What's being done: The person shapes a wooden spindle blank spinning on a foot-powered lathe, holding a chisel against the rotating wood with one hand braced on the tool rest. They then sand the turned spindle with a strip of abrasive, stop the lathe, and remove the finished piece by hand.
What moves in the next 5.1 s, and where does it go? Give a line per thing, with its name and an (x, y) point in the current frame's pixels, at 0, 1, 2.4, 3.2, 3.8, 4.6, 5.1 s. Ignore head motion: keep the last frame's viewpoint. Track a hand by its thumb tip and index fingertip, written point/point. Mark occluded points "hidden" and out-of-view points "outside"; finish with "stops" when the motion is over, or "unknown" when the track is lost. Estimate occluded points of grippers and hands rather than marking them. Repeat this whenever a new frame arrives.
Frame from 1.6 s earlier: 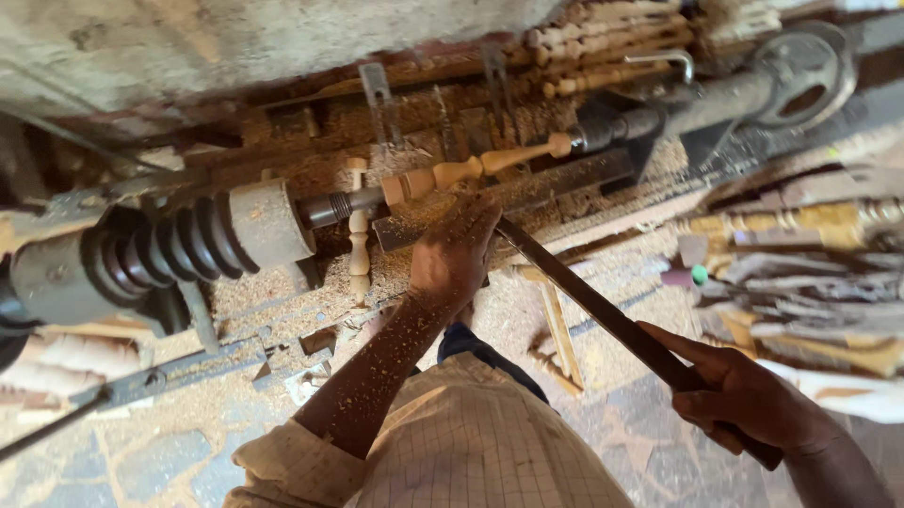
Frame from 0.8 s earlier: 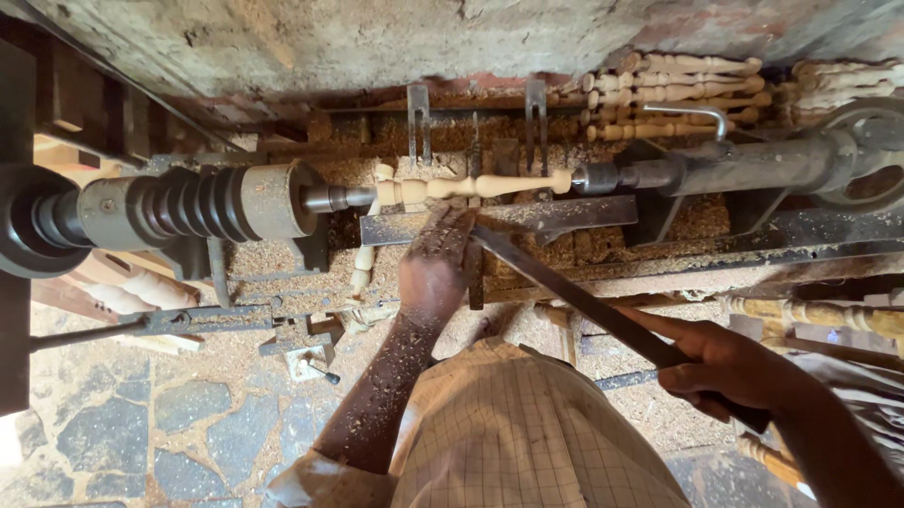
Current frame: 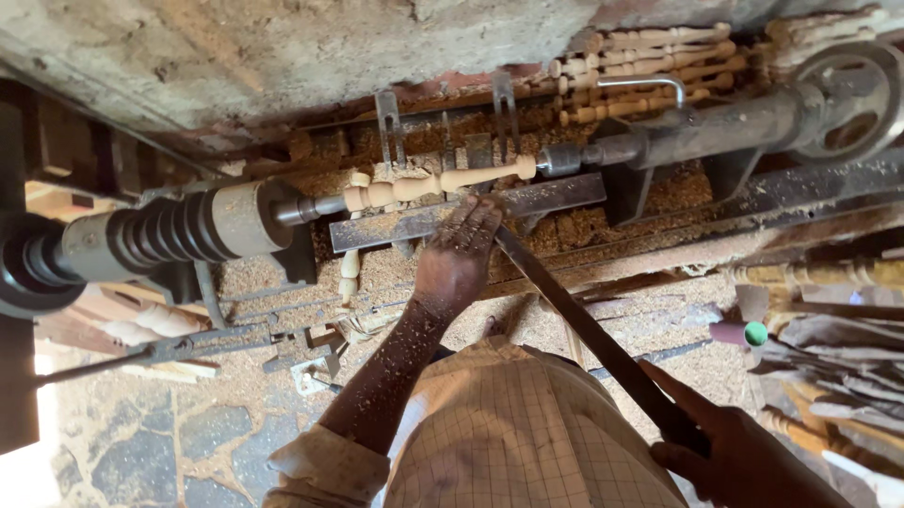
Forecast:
long dark steel turning chisel: (593, 336) (533, 373) (510, 371) (622, 347) (654, 298) (630, 294) (603, 347)
left hand: (491, 233)/(495, 210) (477, 223)/(495, 215) (503, 223)/(532, 213) (513, 230)/(528, 214) (516, 221)/(524, 203) (511, 229)/(505, 206) (502, 229)/(508, 214)
right hand: (657, 449)/(655, 378) (549, 492)/(583, 437) (490, 490)/(540, 449) (684, 479)/(701, 412) (736, 394)/(731, 323) (720, 387)/(709, 328) (651, 449)/(668, 387)

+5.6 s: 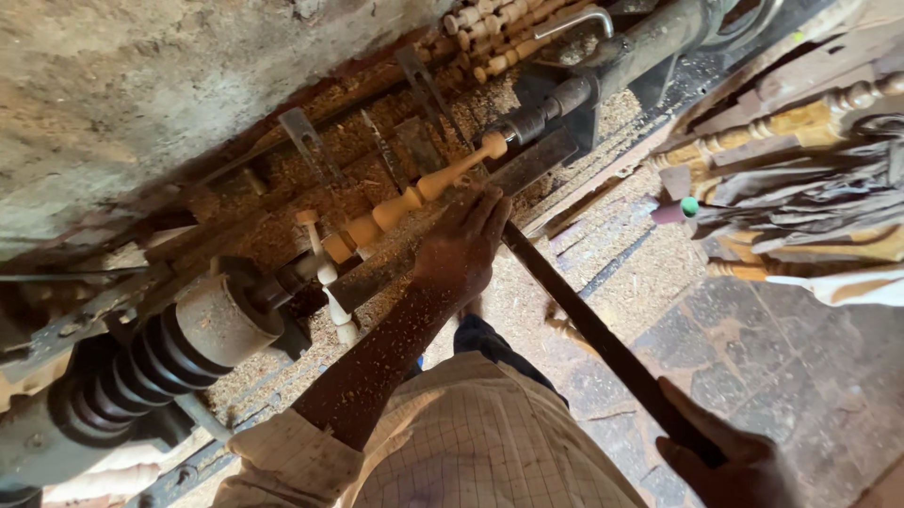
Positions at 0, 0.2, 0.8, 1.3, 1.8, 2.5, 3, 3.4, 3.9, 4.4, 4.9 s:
long dark steel turning chisel: (597, 336) (577, 346) (556, 353) (552, 356) (550, 347) (631, 307) (652, 255) (703, 258) (571, 196) (548, 187) (548, 187)
wide flat chisel with wooden handle and blue collar: hidden hidden hidden hidden hidden hidden hidden hidden hidden (501, 203) (489, 222)
left hand: (489, 229)/(504, 197) (492, 229)/(504, 199) (495, 223)/(507, 192) (505, 210)/(516, 184) (515, 205)/(522, 179) (516, 202)/(515, 187) (507, 205)/(500, 183) (453, 162)/(446, 154) (458, 165)/(455, 170) (425, 298)/(409, 276) (419, 384)/(413, 370)
right hand: (661, 443)/(675, 387) (631, 464)/(648, 403) (598, 478)/(626, 427) (576, 482)/(601, 423) (571, 464)/(613, 405) (702, 411)/(701, 342) (722, 332)/(696, 286) (754, 311)/(728, 271) (581, 242)/(580, 207) (505, 244)/(495, 206) (478, 205)/(485, 237)

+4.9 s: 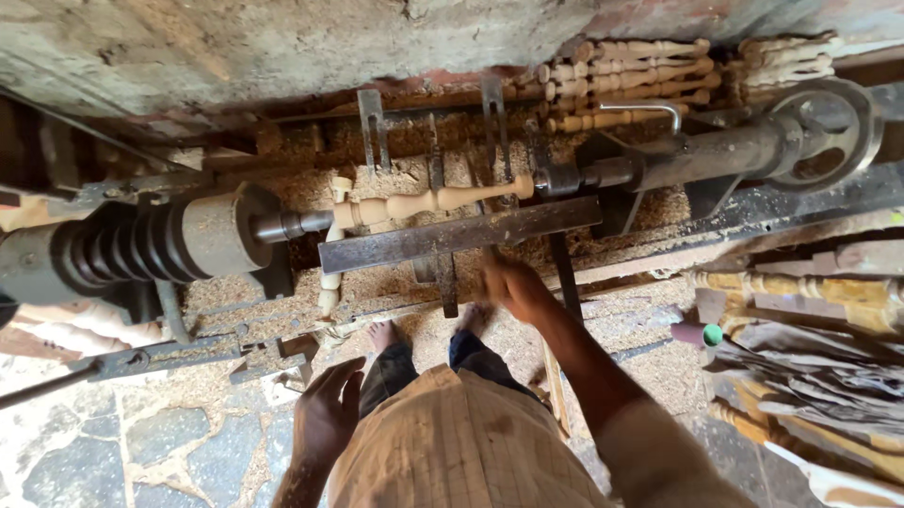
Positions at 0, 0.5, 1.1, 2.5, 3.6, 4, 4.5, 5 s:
wide flat chisel with wooden handle and blue collar: (492, 257) (539, 340) (505, 311) (535, 320) (533, 298) (523, 306) (529, 336) (483, 256)
left hand: (360, 375)/(362, 360) (473, 321)/(471, 304) (484, 294)/(487, 263) (510, 302)/(520, 271) (510, 283)/(517, 245) (501, 282)/(503, 250) (477, 201)/(485, 184) (455, 196)/(447, 172)
right hand: (487, 237)/(483, 270) (550, 408)/(555, 359) (506, 390)/(527, 317) (537, 378)/(558, 337) (531, 363)/(552, 295) (527, 381)/(541, 312) (546, 377)/(546, 345) (478, 299)/(478, 255)

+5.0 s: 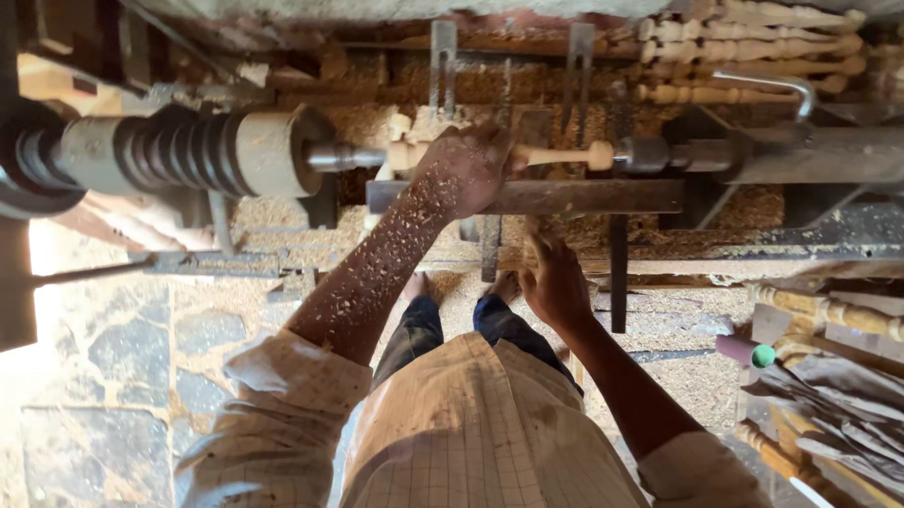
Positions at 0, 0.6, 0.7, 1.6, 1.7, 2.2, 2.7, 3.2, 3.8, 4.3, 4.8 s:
strip of sandpaper: hidden (498, 225) (514, 240) (417, 147) (418, 147) (420, 157) (412, 169) (379, 201) (381, 215) (421, 168) (378, 59)
left hand: (520, 151)/(517, 122) (515, 153)/(504, 139) (509, 162)/(511, 137) (387, 147)/(381, 148) (396, 148)/(387, 150) (436, 156)/(419, 158) (447, 168)/(427, 158) (438, 170)/(432, 157) (405, 172)/(393, 153) (390, 149)/(428, 126) (403, 118)/(420, 124)
right hand: (520, 267)/(530, 220) (497, 212)/(504, 210) (528, 254)/(536, 255) (412, 191)/(428, 176) (414, 203)/(432, 190) (402, 186)/(419, 184) (410, 182)/(423, 179) (327, 241)/(346, 218) (447, 215)/(449, 187) (435, 182)/(431, 151) (449, 180)/(435, 143)

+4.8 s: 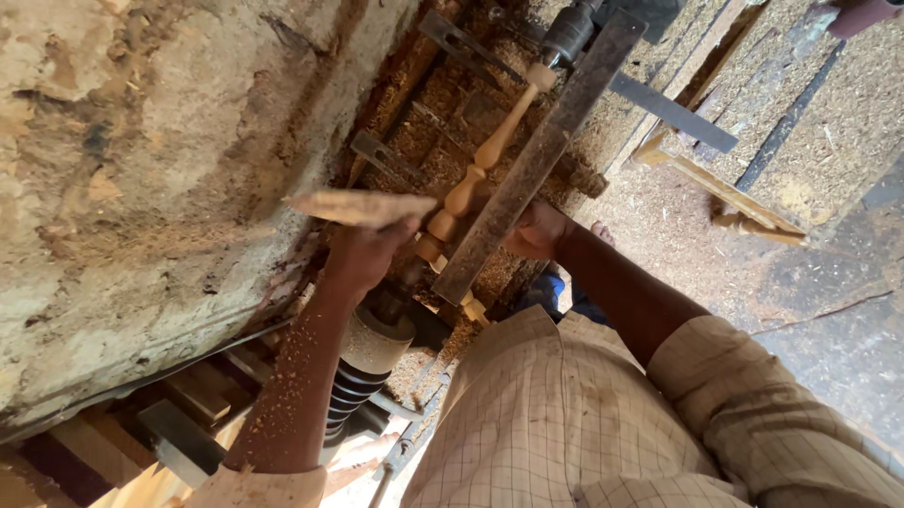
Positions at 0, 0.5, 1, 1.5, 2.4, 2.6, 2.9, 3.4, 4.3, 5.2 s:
strip of sandpaper: (364, 207) (382, 218) (362, 222) (383, 254) (400, 202) (387, 211) (370, 238) (433, 245) (374, 237) (482, 215)
left hand: (418, 218)/(430, 206) (427, 232)/(428, 217) (415, 239)/(415, 224) (424, 243)/(441, 223) (427, 221)/(432, 214) (422, 225)/(421, 233) (409, 238)/(417, 243) (431, 219)/(439, 217) (414, 240)/(420, 239) (455, 209)/(453, 206)
right hand: (489, 213)/(452, 204) (480, 232)/(454, 210) (476, 233)/(447, 218) (477, 227)/(450, 222) (483, 227)/(467, 213) (478, 227)/(463, 226) (482, 229)/(457, 222) (486, 224)/(464, 224) (481, 238)/(452, 229) (512, 253)/(499, 221)

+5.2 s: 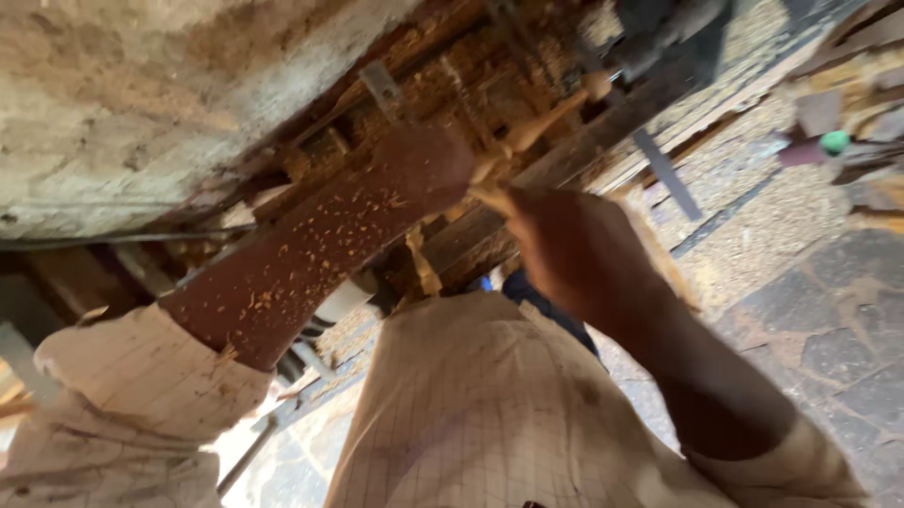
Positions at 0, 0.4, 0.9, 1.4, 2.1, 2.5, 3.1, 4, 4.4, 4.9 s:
strip of sandpaper: (484, 190) (478, 168) (467, 164) (496, 148) (481, 165) (496, 148) (489, 92) (493, 158) (499, 155) (440, 176)
left hand: (450, 175)/(448, 172) (452, 142)/(454, 140) (472, 78)/(411, 74) (498, 113)/(491, 119) (509, 104)/(503, 108) (522, 59)/(516, 67) (499, 16)/outside (502, 153)/(477, 169) (496, 161)/(464, 168) (458, 164)/(431, 170)
right hand: (514, 237)/(514, 201) (493, 209)/(510, 182) (472, 190)/(485, 188) (505, 188)/(477, 174) (464, 178)/(485, 171) (485, 166)/(504, 162) (495, 152)/(495, 148) (506, 198)/(507, 158) (494, 188)/(498, 175) (454, 218)/(462, 199)

